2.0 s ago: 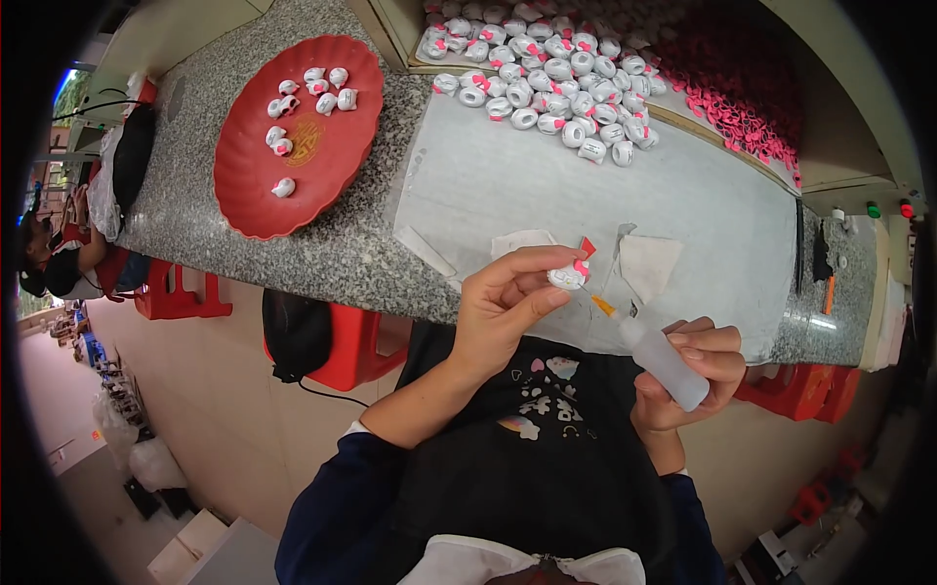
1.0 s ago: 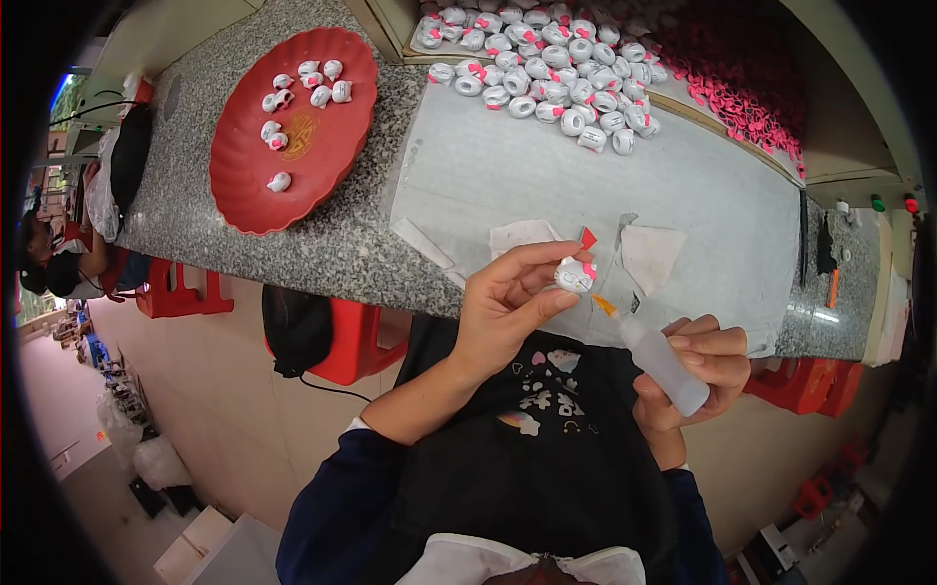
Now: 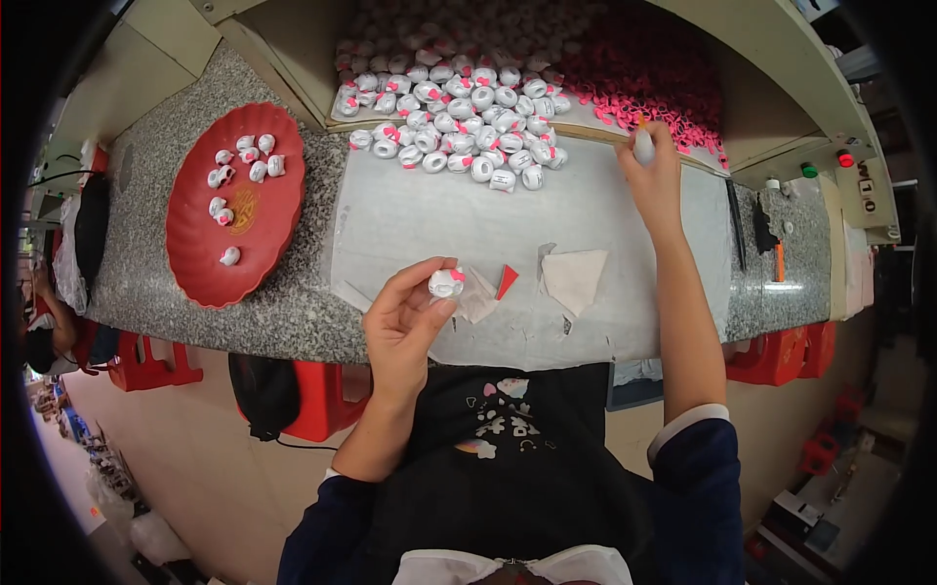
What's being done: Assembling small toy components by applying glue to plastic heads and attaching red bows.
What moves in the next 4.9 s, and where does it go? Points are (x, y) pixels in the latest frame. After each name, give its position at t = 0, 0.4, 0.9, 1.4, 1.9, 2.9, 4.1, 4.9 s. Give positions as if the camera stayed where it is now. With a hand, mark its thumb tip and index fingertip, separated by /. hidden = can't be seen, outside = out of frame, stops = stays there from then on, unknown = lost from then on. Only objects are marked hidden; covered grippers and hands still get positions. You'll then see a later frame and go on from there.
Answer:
glue bottle with orange nozzle: (643, 145) (628, 153) (589, 314) (580, 322) (571, 324) (565, 334) (596, 311) (603, 380)
white plastic toy head: (445, 284) (456, 284) (483, 302) (496, 303) (496, 317) (508, 335) (273, 181) (273, 181)
white plastic toy head: (360, 139) (360, 139) (360, 139) (360, 139) (360, 139) (360, 139) (442, 245) (498, 303)
small pink and black toy piece: hidden hidden (545, 309) (512, 326) (501, 327) (507, 345) hidden hidden
left hand: (451, 306)/(435, 261) (462, 308)/(449, 262) (490, 327)/(481, 280) (492, 321)/(490, 289) (493, 337)/(493, 300) (504, 351)/(509, 316) (450, 257)/(449, 215) (497, 325)/(490, 276)
right hand: (624, 150)/(630, 132) (613, 147)/(617, 140) (543, 315)/(546, 295) (527, 330)/(535, 319) (520, 333)/(535, 306) (520, 346)/(518, 316) (591, 328)/(584, 279) (563, 416)/(627, 369)

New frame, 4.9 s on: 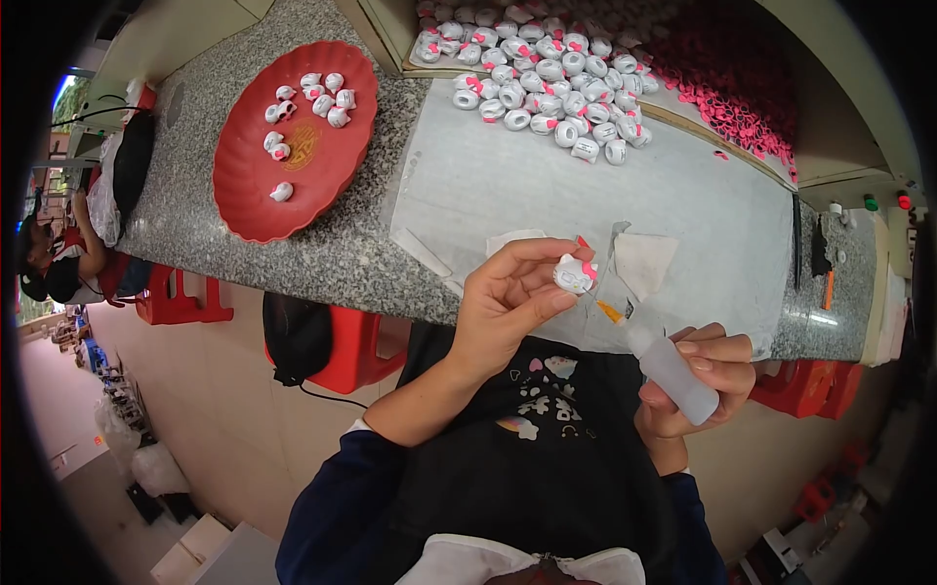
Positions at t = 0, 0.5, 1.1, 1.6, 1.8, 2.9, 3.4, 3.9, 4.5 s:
glue bottle with orange nozzle: (672, 373) (669, 373) (668, 376) (659, 376) (683, 350) (721, 242) (655, 307) (644, 297) (637, 309)
white plastic toy head: (575, 273) (574, 275) (580, 279) (581, 277) (576, 264) (556, 252) (586, 279) (589, 286) (595, 298)
small pink and black toy piece: hidden hidden hidden hidden hidden (675, 212) (583, 299) (573, 294) (575, 305)
left hand: (568, 297)/(568, 244) (567, 297)/(570, 246) (573, 304)/(577, 253) (570, 305)/(578, 264) (563, 293)/(566, 248) (549, 274)/(544, 225) (567, 294)/(573, 255) (573, 308)/(578, 267) (569, 312)/(579, 279)
right hand: (627, 404)/(696, 365) (625, 401)/(692, 368) (628, 403)/(692, 370) (621, 396)/(686, 367) (652, 369)/(708, 336) (677, 227)/(685, 212) (595, 307)/(605, 298) (590, 299)/(608, 280) (584, 313)/(592, 279)

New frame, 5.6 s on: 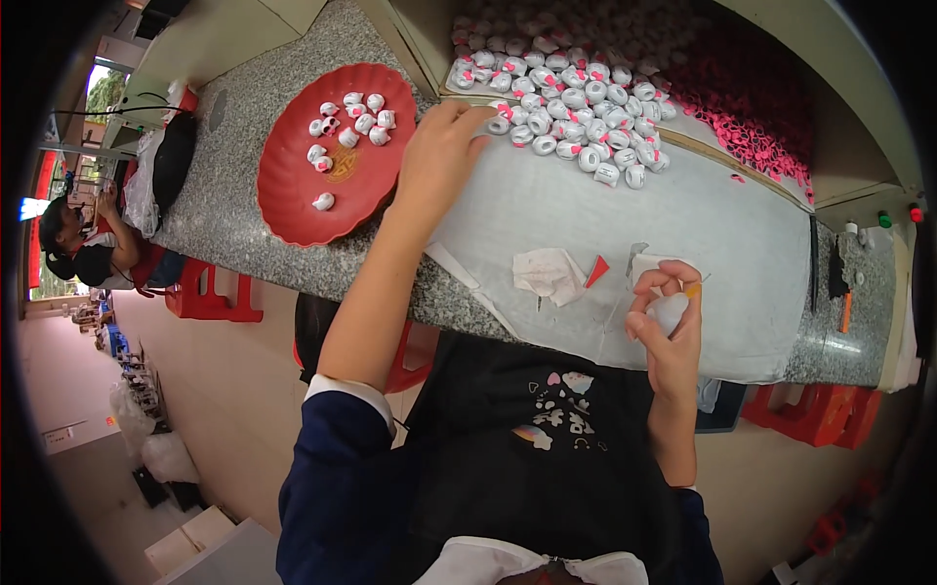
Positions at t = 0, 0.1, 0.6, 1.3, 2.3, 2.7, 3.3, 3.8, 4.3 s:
glue bottle with orange nozzle: (669, 312) (672, 317) (706, 326) (664, 374) (666, 373) (664, 373) (743, 265) (762, 216) (675, 317)
white plastic toy head: hidden hidden (576, 265) (589, 285) (585, 286) (589, 292) (537, 255) (556, 257) (561, 266)
small pink and black toy piece: (736, 178) (736, 178) (736, 178) (736, 178) (736, 178) (736, 178) (736, 178) (744, 194) (627, 303)
left hand: (479, 134)/(479, 112) (492, 136)/(493, 116) (577, 285)/(580, 253) (586, 308)/(589, 260) (584, 311)/(582, 260) (586, 315)/(591, 273) (542, 278)/(531, 233) (554, 277)/(547, 232) (561, 288)/(557, 240)
right hand: (640, 316)/(656, 273) (653, 328)/(670, 286) (683, 341)/(702, 303) (619, 389)/(684, 369) (625, 395)/(688, 368) (621, 392)/(685, 368) (731, 272)/(748, 247) (748, 207)/(750, 197) (618, 314)/(635, 304)

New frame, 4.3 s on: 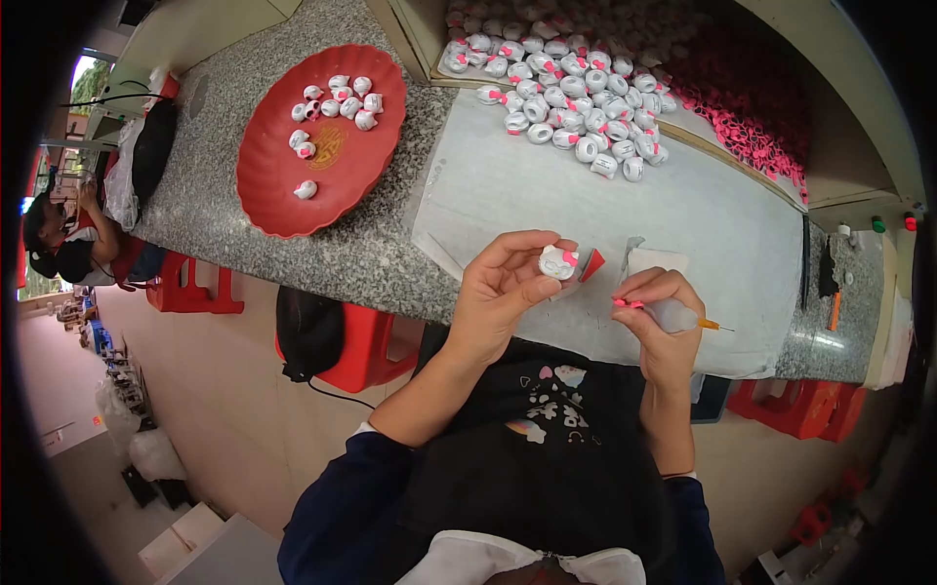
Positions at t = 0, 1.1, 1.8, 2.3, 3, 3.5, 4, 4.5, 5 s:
glue bottle with orange nozzle: (674, 316) (649, 321) (642, 321) (640, 324) (666, 308) (685, 320) (721, 311) (667, 376) (664, 378)
white plastic toy head: (558, 262) (582, 291) (589, 307) (589, 306) (349, 162) (371, 139) stops
white plastic toy head: (603, 165) (603, 165) (603, 165) (603, 165) (603, 165) (597, 207) (588, 253) (581, 281) (580, 282)
small pink and black toy piece: (628, 303) (582, 302) (582, 317) (583, 315) hidden hidden hidden hidden hidden
left hand: (557, 285)/(553, 235) (578, 319)/(581, 278) (569, 320)/(579, 289) (575, 325)/(583, 293) (357, 168)/(346, 152) (589, 180)/(597, 163) (584, 281)/(594, 248) (579, 304)/(573, 257) (579, 304)/(573, 257)
right hand: (615, 312)/(633, 302) (599, 305)/(611, 303) (588, 327)/(601, 290) (592, 323)/(600, 294) (629, 305)/(634, 263) (654, 320)/(682, 265) (706, 324)/(725, 291) (623, 403)/(689, 372) (618, 399)/(684, 372)

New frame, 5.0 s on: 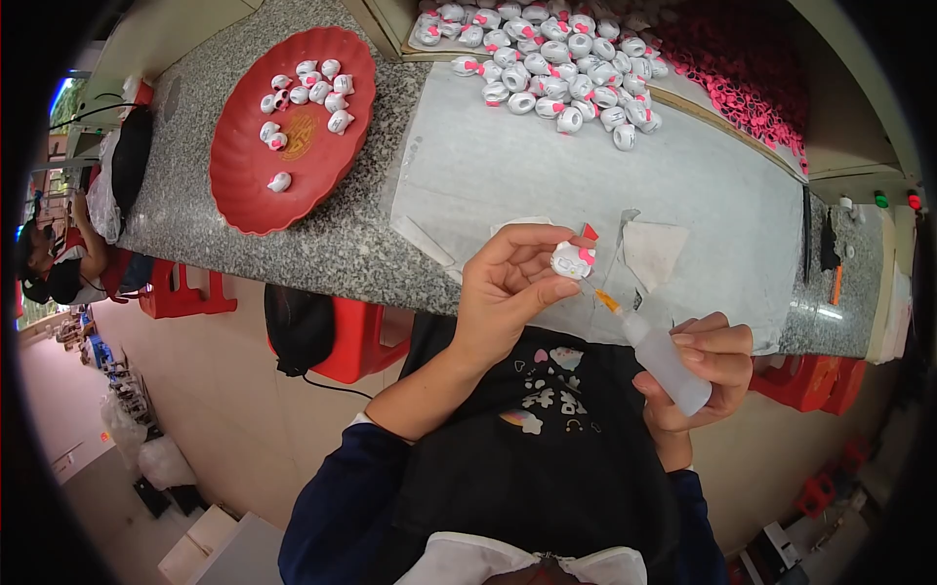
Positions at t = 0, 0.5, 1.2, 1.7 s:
glue bottle with orange nozzle: (668, 364) (665, 363) (699, 292) (723, 94)
white plastic toy head: (572, 260) (576, 266) (543, 236) (545, 236)
left hand: (573, 285)/(564, 234) (577, 293)/(575, 237) (540, 262)/(525, 213) (541, 259)/(526, 210)
right hand: (619, 388)/(689, 357) (618, 387)/(686, 357) (683, 298)/(715, 280) (717, 95)/(733, 95)

